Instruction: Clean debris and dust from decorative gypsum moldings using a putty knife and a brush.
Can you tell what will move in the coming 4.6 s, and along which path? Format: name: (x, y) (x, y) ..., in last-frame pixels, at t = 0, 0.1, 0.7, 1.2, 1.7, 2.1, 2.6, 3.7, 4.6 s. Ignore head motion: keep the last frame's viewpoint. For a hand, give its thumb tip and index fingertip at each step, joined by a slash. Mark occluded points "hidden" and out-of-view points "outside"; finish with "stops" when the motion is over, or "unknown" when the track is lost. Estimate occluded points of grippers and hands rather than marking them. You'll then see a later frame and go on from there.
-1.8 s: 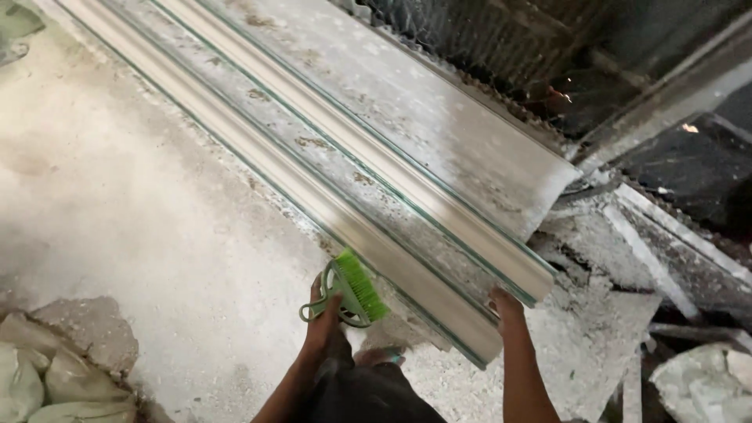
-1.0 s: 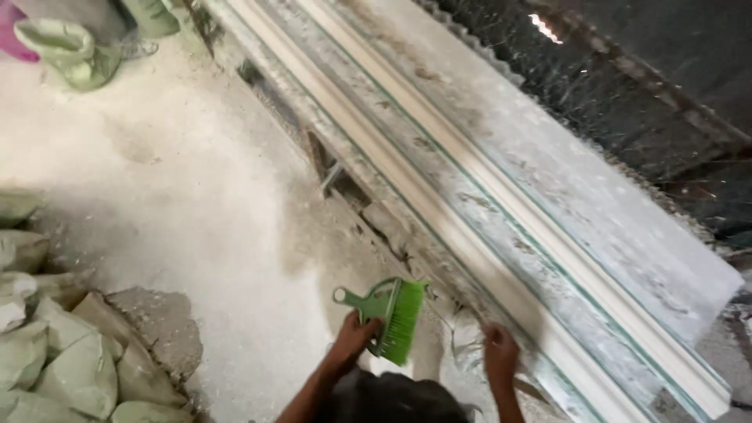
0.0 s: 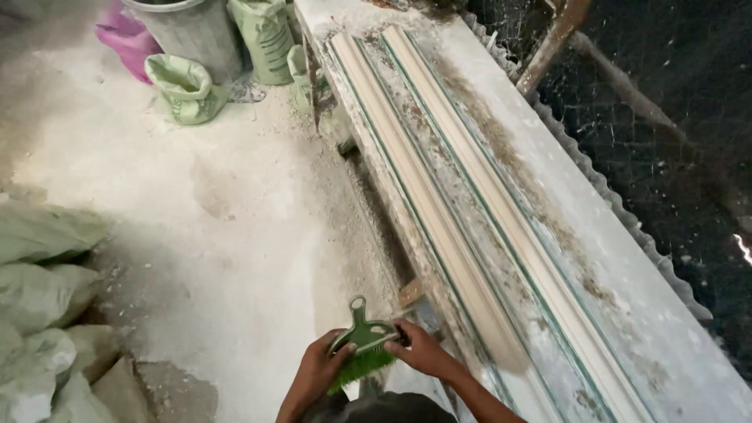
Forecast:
green hand brush: (364, 343) (361, 301) (378, 105) (485, 12) outside outside hidden hidden hidden
long cornice mold with gypsum casting: (437, 223) (437, 223) (437, 223) (437, 223) (437, 223) (437, 223) (437, 223) (405, 210) (444, 209)
left hand: (350, 350)/(352, 335) (349, 305)/(349, 291) (357, 84)/(364, 88) outside/(456, 10) outside outside (420, 63)/(433, 63) (370, 36)/(354, 33) (408, 78)/(428, 86)
right hand: (387, 341)/(383, 330) (384, 302)/(383, 295) (398, 130)/(402, 127) (499, 33)/(511, 32) outside outside (447, 100)/(440, 90) (425, 138)/(414, 140) (425, 151)/(428, 156)

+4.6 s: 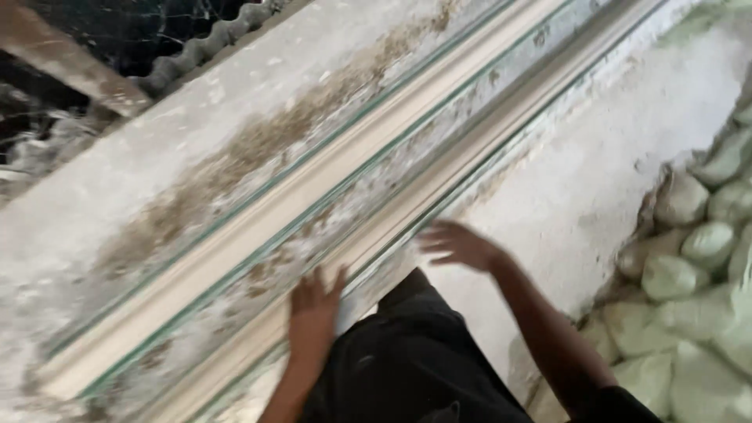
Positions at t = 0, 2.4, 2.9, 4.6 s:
long cornice mold with gypsum casting: (423, 194) (397, 213) (377, 236) (377, 236)
long cornice mold with gypsum casting: (341, 174) (341, 174) (341, 174) (353, 150)
left hand: (324, 296)/(338, 265) (277, 294)/(270, 264) (225, 291)/(221, 287) unknown
right hand: (437, 242)/(425, 235) (534, 77)/(542, 65) (412, 145)/(412, 124) (342, 152)/(360, 170)

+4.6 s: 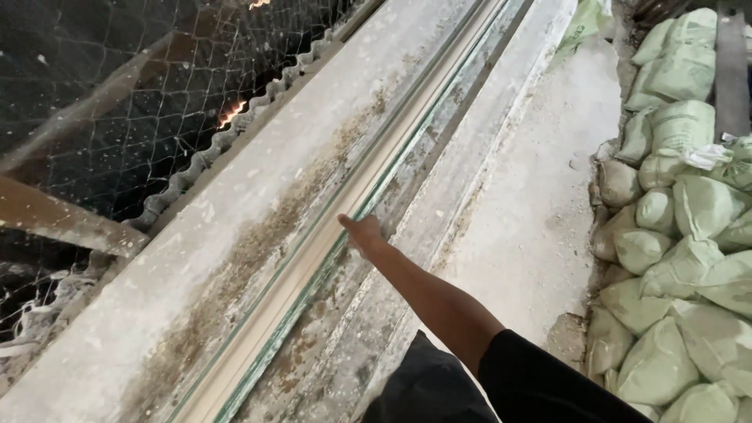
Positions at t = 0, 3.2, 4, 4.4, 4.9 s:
long cornice mold with gypsum casting: (441, 217) (441, 217) (441, 217) outside (303, 420)
long cornice mold with gypsum casting: (347, 211) (370, 241) outside stops
right hand: (344, 215)/(364, 225) (418, 85)/(433, 68) (385, 332)/(364, 326) outside outside

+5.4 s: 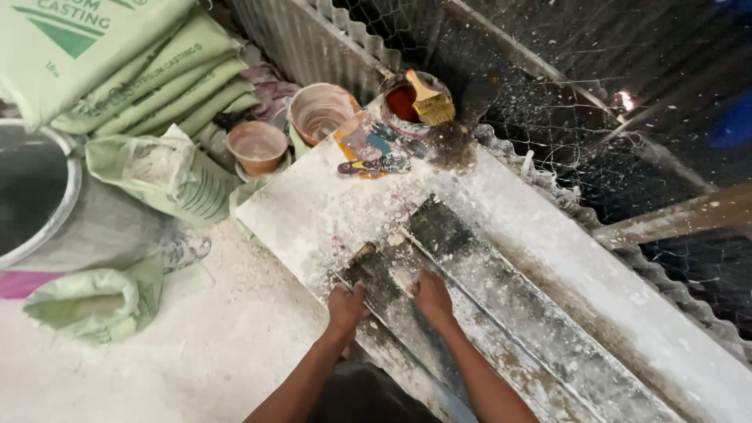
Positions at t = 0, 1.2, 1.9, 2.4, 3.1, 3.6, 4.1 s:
long cornice mold with gypsum casting: (423, 352) (433, 343) (432, 342) (433, 347) (431, 362) (433, 364) (480, 355)
long cornice mold with gypsum casting: (535, 323) (535, 323) (535, 323) (535, 323) (535, 323) (535, 323) (581, 363)
left hand: (358, 283)/(356, 298) (366, 297)/(355, 319) (376, 297)/(371, 309) (377, 300)/(364, 317) (370, 298)/(355, 318) (375, 290)/(357, 312) (430, 238)/(418, 244)
right hand: (407, 287)/(416, 285) (398, 285)/(414, 279) (401, 285)/(418, 277) (399, 285)/(413, 276) (397, 284)/(406, 277) (406, 276)/(412, 266) (472, 242)/(490, 236)

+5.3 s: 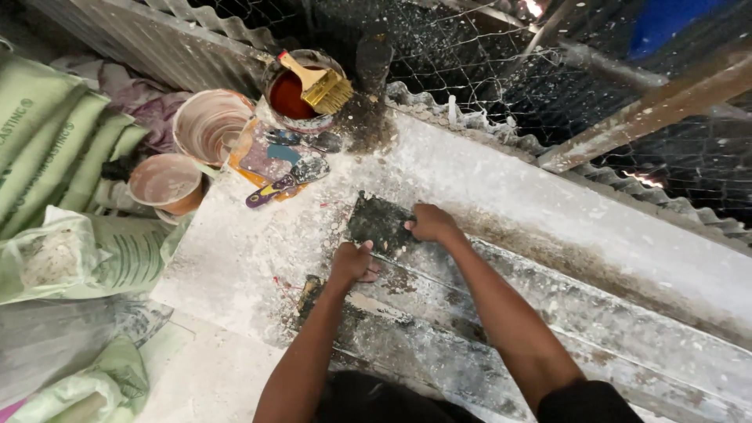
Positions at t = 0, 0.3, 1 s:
left hand: (376, 247)/(371, 265) (376, 246)/(372, 261) (380, 241)/(376, 241)
right hand: (407, 225)/(419, 221) (409, 228)/(420, 218) (414, 224)/(438, 212)

